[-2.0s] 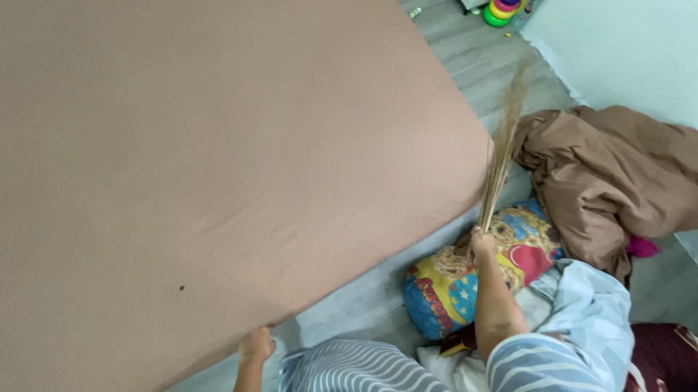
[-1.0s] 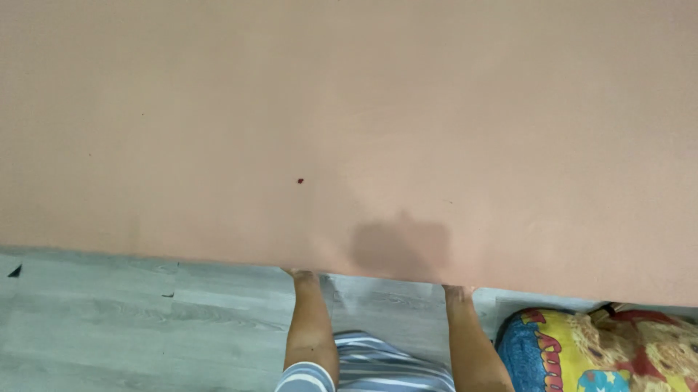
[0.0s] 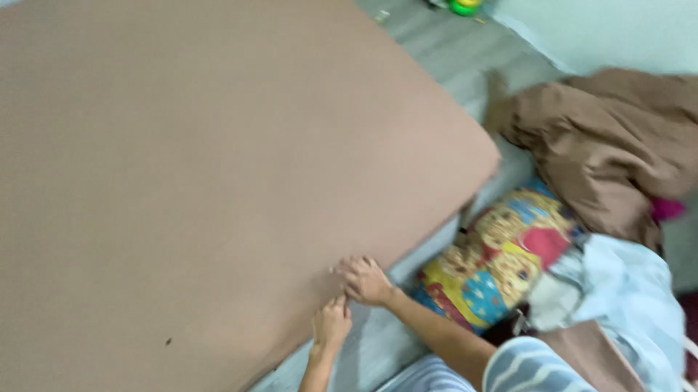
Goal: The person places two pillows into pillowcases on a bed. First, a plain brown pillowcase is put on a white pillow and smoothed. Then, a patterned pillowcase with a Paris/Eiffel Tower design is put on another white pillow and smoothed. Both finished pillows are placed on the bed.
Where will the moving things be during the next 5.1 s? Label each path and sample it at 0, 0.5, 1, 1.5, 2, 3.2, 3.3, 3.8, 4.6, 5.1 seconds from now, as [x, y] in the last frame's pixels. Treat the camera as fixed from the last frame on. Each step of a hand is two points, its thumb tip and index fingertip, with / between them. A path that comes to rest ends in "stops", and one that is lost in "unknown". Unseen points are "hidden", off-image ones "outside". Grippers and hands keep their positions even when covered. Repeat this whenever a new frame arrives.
plain brown pillowcase: [589, 354] [589, 354] [589, 354] [627, 390] [691, 312] [535, 225] [527, 216] [554, 220] [420, 167] [380, 191]
left hand: [345, 308]/[343, 297] [425, 279]/[438, 263] [447, 290]/[464, 283] [485, 311]/[504, 296] [572, 295]/[577, 276] [492, 187]/[505, 186] [502, 193]/[519, 193] [520, 215]/[506, 201] [318, 94]/[325, 68] [386, 119]/[412, 85]
right hand: [348, 289]/[342, 272] [524, 295]/[543, 273] [534, 318]/[551, 297] [563, 356]/[563, 344] [684, 300]/[659, 298] [545, 266]/[550, 237] [531, 242]/[537, 222] [584, 220]/[558, 208] [583, 132]/[572, 124] [444, 80]/[471, 58]

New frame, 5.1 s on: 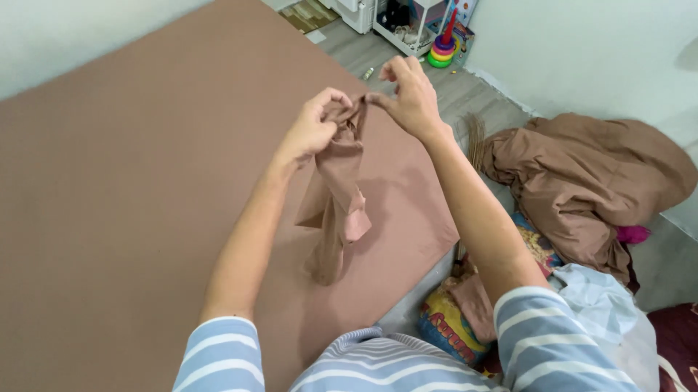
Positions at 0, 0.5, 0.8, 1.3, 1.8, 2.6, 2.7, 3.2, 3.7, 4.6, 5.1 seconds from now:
plain brown pillowcase: [339, 191] [317, 182] [343, 200] [251, 97] [289, 160] [273, 168] stops
stained white pillow: [627, 354] [627, 354] [627, 354] [627, 354] [627, 354] [627, 354] [627, 354] [664, 336] outside [366, 232] [368, 233]
light blue checked cloth: [594, 303] [594, 303] [594, 303] [594, 303] [594, 303] [594, 303] [594, 303] [594, 303] [594, 303] [594, 303] [436, 180]
left hand: [330, 130]/[345, 105] [221, 155]/[241, 135] [187, 209]/[202, 204] [124, 76]/[119, 74] [264, 236]/[255, 217] [426, 284]/[444, 276] [438, 292]/[457, 284] [447, 301]/[467, 290] [447, 226]/[442, 233] [326, 279]/[322, 271] [324, 220]/[305, 201]
right hand: [369, 101]/[384, 85] [392, 186]/[379, 175] [421, 154]/[415, 153] outside [387, 166]/[377, 161] [521, 336]/[563, 339] [531, 361]/[580, 383] [612, 348]/[616, 344] [627, 263]/[648, 228] [458, 244]/[461, 243] [435, 168]/[436, 166]

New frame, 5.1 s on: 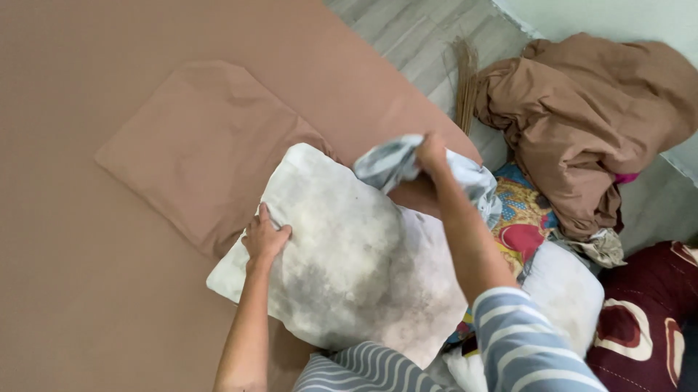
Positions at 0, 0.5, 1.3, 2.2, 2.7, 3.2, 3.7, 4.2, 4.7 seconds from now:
plain brown pillowcase: [207, 152] [207, 152] [235, 165] [228, 140] [230, 162] [226, 175] [200, 190] [190, 211] [189, 215]
stained white pillow: [344, 256] [350, 265] [349, 286] [342, 241] [355, 223] [336, 240] [327, 235] [309, 251] [309, 262]
light blue checked cloth: [425, 169] [501, 14] [406, 60] stops
left hand: [288, 229]/[262, 205] [288, 227]/[266, 207] [263, 225]/[265, 221] [240, 215]/[238, 213] [231, 265]/[231, 261] [236, 274]/[232, 273] [227, 278]/[224, 276] [205, 278]/[200, 286] [226, 206]/[226, 190]
right hand: [422, 148]/[424, 144] outside [348, 199]/[353, 196] [248, 239]/[244, 219] [295, 172]/[297, 159] [262, 298]/[228, 280] [239, 256]/[220, 239] [238, 301]/[218, 288] [275, 212]/[281, 183]

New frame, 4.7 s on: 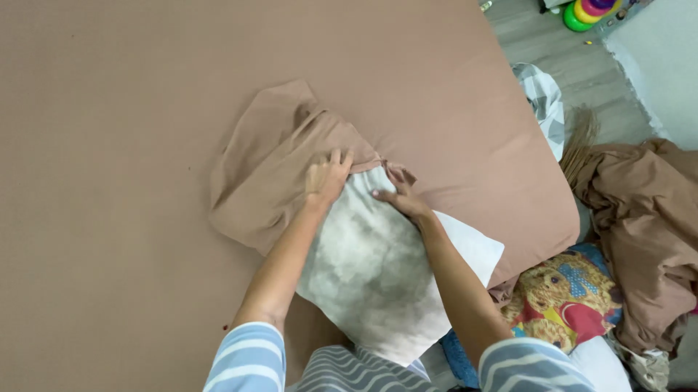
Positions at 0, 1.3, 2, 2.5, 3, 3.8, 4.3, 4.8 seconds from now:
plain brown pillowcase: [286, 163] [305, 190] [324, 180] [329, 169] [308, 166] [301, 197] [288, 179] [285, 201]
stained white pillow: [382, 256] [383, 277] [376, 275] [384, 259] [343, 256] [342, 308] [333, 301] [305, 322]
left hand: [340, 169]/[348, 154] [374, 262]/[371, 260] [285, 246]/[284, 235] [285, 233]/[290, 235] [285, 253]/[277, 237] [380, 216]/[378, 214] [322, 217]/[321, 217] [329, 318]/[323, 286]
right hand: [375, 194]/[388, 170] [413, 175]/[406, 176] [391, 206]/[394, 205] [311, 229]/[317, 209] [282, 208]/[282, 198] [358, 265]/[362, 238] [346, 271]/[343, 243] [321, 287]/[322, 273]

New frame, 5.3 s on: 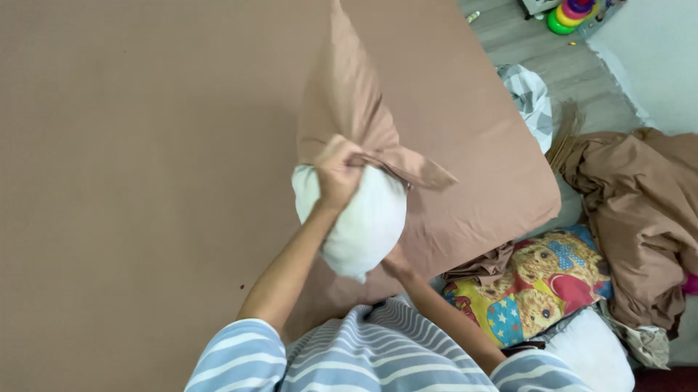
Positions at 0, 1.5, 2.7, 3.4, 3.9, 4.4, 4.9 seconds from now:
plain brown pillowcase: [347, 109] [328, 185] [321, 151] [334, 147] [320, 142] [316, 150] [341, 155]
stained white pillow: [354, 218] [328, 200] [330, 247] [304, 236] [318, 229] [319, 231] [317, 238]
left hand: [359, 157]/[358, 158] [380, 280]/[377, 247] [325, 198]/[327, 195] [288, 150]/[295, 148] [306, 183]/[307, 180] [338, 185]/[337, 186] [336, 219]/[344, 201]
right hand: [366, 244]/[372, 211] [399, 250]/[399, 245] [391, 229]/[384, 221] [365, 197]/[355, 197] [385, 202]/[375, 199] [376, 199]/[365, 194] [410, 163]/[399, 144]

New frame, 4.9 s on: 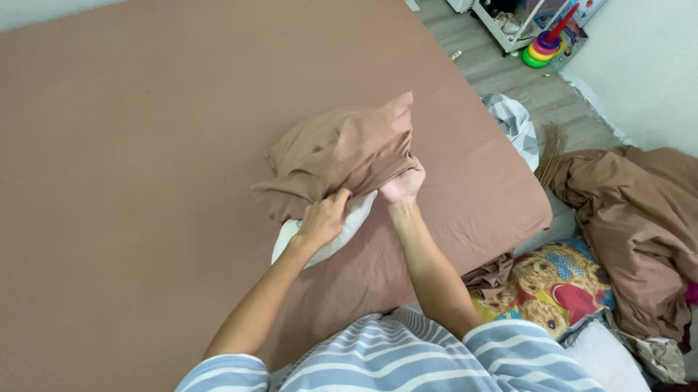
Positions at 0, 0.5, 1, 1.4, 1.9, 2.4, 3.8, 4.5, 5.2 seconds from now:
plain brown pillowcase: [344, 152] [354, 127] [370, 132] [365, 138] [363, 156] [356, 200] [335, 158] [307, 198] [321, 199]
stained white pillow: [325, 229] [327, 189] [391, 164] [365, 145] [361, 163] [355, 201] [339, 161] [325, 203] [325, 203]
left hand: [342, 210]/[348, 193] [347, 165]/[352, 165] [339, 186]/[350, 177] [320, 165]/[285, 123] [306, 163]/[305, 147] [312, 275]/[307, 268] [272, 227]/[258, 206] [208, 214]/[159, 209] [313, 203]/[300, 184]
right hand: [405, 156]/[394, 140] [361, 220]/[361, 221] [363, 159]/[350, 153] [352, 175]/[335, 173] [420, 178]/[409, 177] [467, 221]/[462, 228] [329, 130]/[340, 121] [382, 168]/[389, 146] [408, 171]/[410, 173]

